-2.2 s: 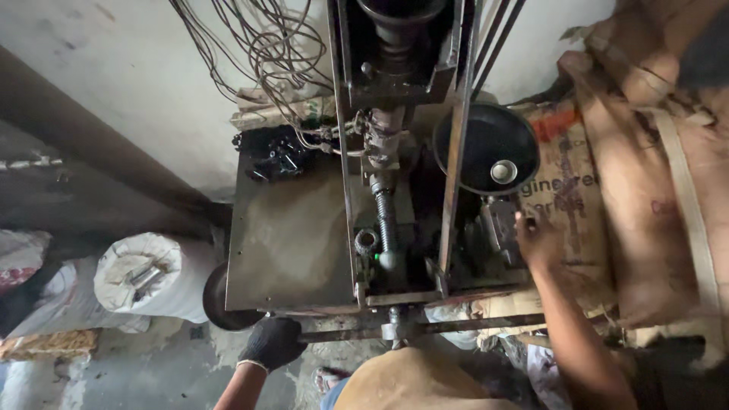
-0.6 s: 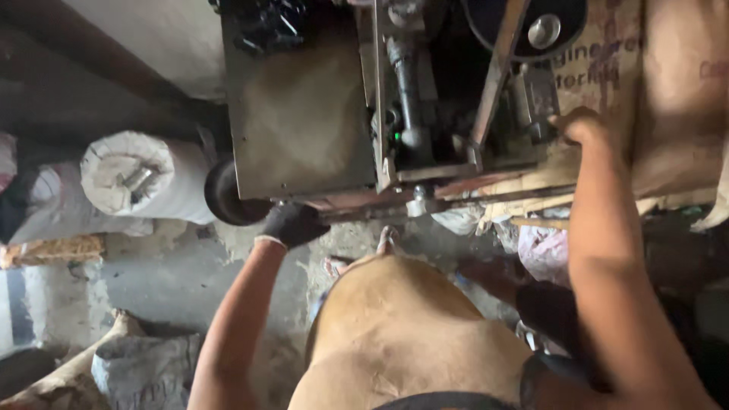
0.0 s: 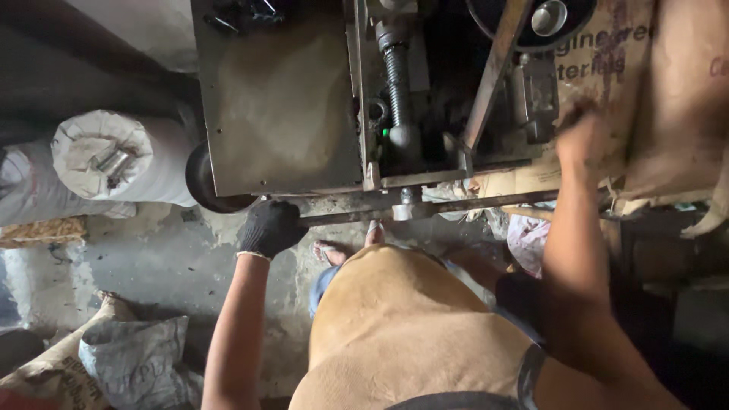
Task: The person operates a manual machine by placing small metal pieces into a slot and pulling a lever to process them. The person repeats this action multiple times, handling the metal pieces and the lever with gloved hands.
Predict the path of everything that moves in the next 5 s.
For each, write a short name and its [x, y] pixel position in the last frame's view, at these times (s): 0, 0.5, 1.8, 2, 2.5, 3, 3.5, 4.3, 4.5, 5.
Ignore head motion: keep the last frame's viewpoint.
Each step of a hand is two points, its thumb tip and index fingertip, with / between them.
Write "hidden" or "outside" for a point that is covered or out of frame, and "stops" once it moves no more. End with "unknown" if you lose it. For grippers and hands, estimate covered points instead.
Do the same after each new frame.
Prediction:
long metal clamp handle bar: [439, 208] [436, 212] [424, 201] [431, 204] [384, 214] [405, 221] [454, 215] [438, 238] stops
layered metal mold block: hidden hidden hidden hidden hidden hidden hidden hidden [319, 30] [248, 116]
left hand: [304, 225]/[294, 221] [304, 225]/[293, 224] [302, 220]/[291, 220] [305, 223]/[295, 224] [303, 218]/[306, 205] [258, 184]/[262, 175] [250, 181]/[255, 169] [358, 17]/[330, 4] [319, 38]/[302, 16] [262, 145]/[225, 102]
right hand: [572, 107]/[578, 97] [402, 14]/[406, 1] [567, 176]/[560, 176] [586, 177]/[575, 176] [455, 218]/[441, 206] [419, 209]/[423, 202] [543, 200]/[543, 195] [402, 45]/[403, 42] [419, 17]/[422, 14] [370, 157]/[381, 152]

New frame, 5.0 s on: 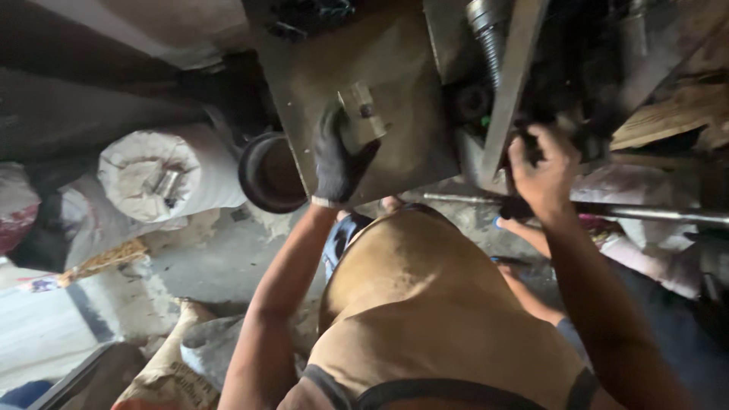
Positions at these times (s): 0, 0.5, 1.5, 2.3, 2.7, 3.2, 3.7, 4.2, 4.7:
layered metal mold block: [362, 114] [416, 95] [406, 115] [339, 168] [335, 160] [344, 160] [343, 157] [355, 140] [365, 133]
square metal mold plate: [367, 120] [421, 101] [413, 121] [380, 120] [380, 120] [380, 120] [380, 141] [371, 146] [374, 140]
cluster of black molded parts: hidden hidden hidden [379, 116] [392, 78] [394, 88] hidden hidden hidden
small dark pick tool: [531, 146] [529, 138] [531, 136] [407, 108] [414, 89] hidden hidden hidden hidden
left hand: [379, 142]/[337, 105] [420, 119]/[423, 49] [417, 136]/[419, 81] [350, 194]/[322, 134] [359, 187]/[305, 130] [363, 186]/[315, 134] [359, 189]/[316, 140] [350, 175]/[341, 114] [363, 184]/[345, 122]
right hand: [514, 135]/[526, 126] [519, 131]/[529, 128] [519, 123]/[528, 120] [392, 110]/[408, 98] [411, 70]/[416, 74] [399, 99]/[393, 65] [412, 162]/[377, 116] [368, 173]/[370, 113] [400, 134]/[390, 126]

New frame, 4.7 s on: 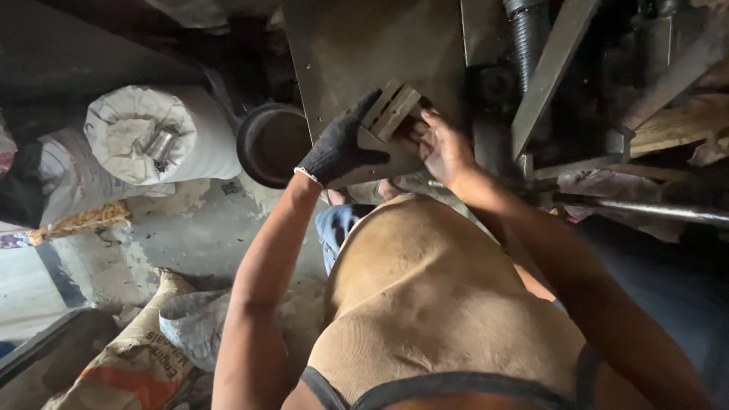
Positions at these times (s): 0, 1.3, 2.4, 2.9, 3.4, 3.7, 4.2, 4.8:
long metal clamp handle bar: [604, 206] [604, 206] [630, 193] [484, 196] [542, 167] [547, 168] [510, 151] [511, 160]
layered metal mold block: [388, 108] hidden outside hidden hidden hidden hidden hidden
right hand: [426, 113]/[414, 105] [544, 132]/[551, 129] [643, 220]/[681, 197] [584, 194]/[595, 175] [591, 182]/[586, 182] outside [698, 99]/[690, 102] [687, 122]/[679, 121]

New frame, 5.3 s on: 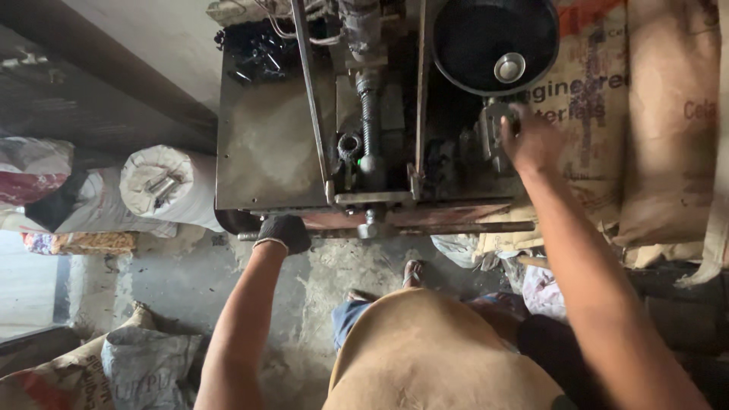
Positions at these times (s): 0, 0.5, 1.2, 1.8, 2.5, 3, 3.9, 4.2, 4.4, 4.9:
long metal clamp handle bar: [393, 230] [400, 232] [406, 235] [408, 237] [408, 236] [409, 235] [416, 227] stops
left hand: [302, 237]/[298, 232] [311, 243]/[299, 237] [315, 240]/[302, 242] [316, 240]/[302, 244] [320, 240]/[303, 244] [322, 242]/[304, 245] [321, 235]/[311, 236] [319, 237]/[310, 235] [318, 235]/[311, 233] [289, 228]/[276, 230]
right hand: [505, 119]/[514, 108] [507, 102]/[511, 94] [512, 99]/[516, 93] [513, 101]/[517, 93] [513, 101]/[516, 94] [513, 101]/[517, 94] [520, 99]/[525, 89] [530, 157]/[543, 145] [537, 158]/[547, 145] [540, 146]/[538, 134]

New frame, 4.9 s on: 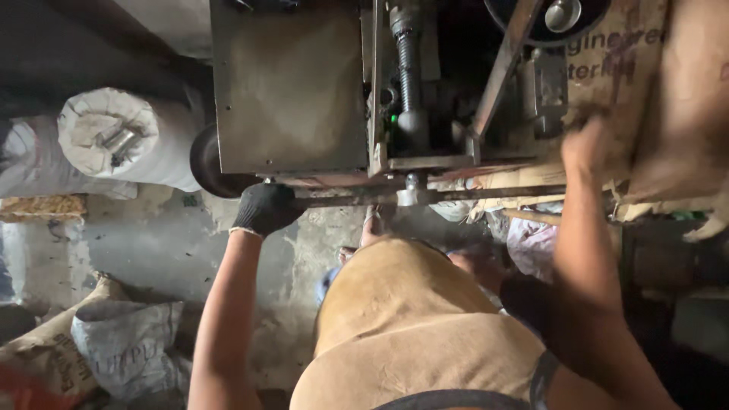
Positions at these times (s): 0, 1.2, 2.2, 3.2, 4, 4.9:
long metal clamp handle bar: [439, 196] [444, 193] [433, 208] [475, 206] [469, 226] [469, 226]
layered metal mold block: hidden hidden hidden hidden outside [313, 95]
left hand: [306, 203]/[288, 205] [300, 198]/[288, 197] [267, 156]/[272, 146] [295, 98]/[297, 83] [343, 10]/outside [316, 130]/[315, 64]
right hand: [578, 114]/[577, 102] [580, 114]/[566, 126] [293, 205]/[291, 201] [516, 81]/[518, 67] outside [398, 126]/[407, 124]

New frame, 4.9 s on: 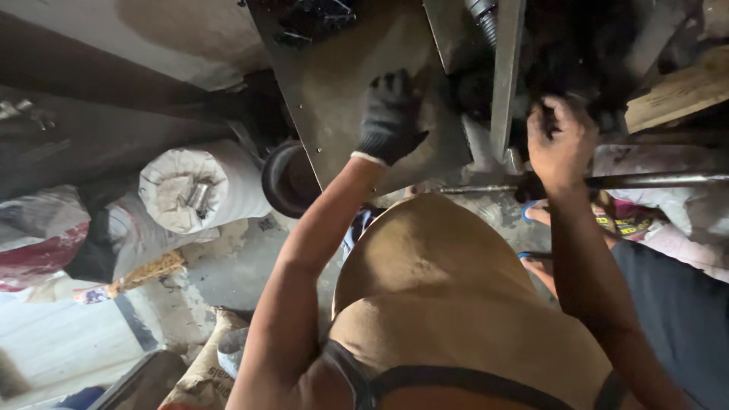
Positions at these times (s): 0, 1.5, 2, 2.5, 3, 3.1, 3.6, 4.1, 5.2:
layered metal mold block: [419, 100] [370, 153] [346, 155] [346, 152] [350, 151] [351, 150] [352, 151] [355, 149] [363, 131]
square metal mold plate: hidden [386, 99] [386, 99] [386, 99] [386, 99] [386, 99] [386, 99] [389, 98] [375, 136]
cluster of black molded parts: hidden [392, 100] [392, 100] [394, 72] [368, 57] [358, 38] [314, 102] hidden hidden
small dark pick tool: [548, 118] [533, 152] [417, 93] [411, 78] [390, 73] [384, 55] hidden hidden hidden
left hand: [426, 133]/[420, 67] [386, 166]/[360, 118] [370, 179]/[318, 130] [370, 174]/[321, 130] [373, 175]/[319, 129] [372, 175]/[319, 128] [370, 171]/[326, 129] [373, 172]/[326, 128] [364, 169]/[352, 112]
right hand: [535, 107]/[544, 101] [511, 128]/[514, 121] [406, 97]/[414, 88] [415, 78]/[419, 69] [395, 59]/[391, 54] [386, 38]/[381, 36] [303, 88]/[302, 74] [422, 113]/[392, 79] [369, 159]/[378, 99]

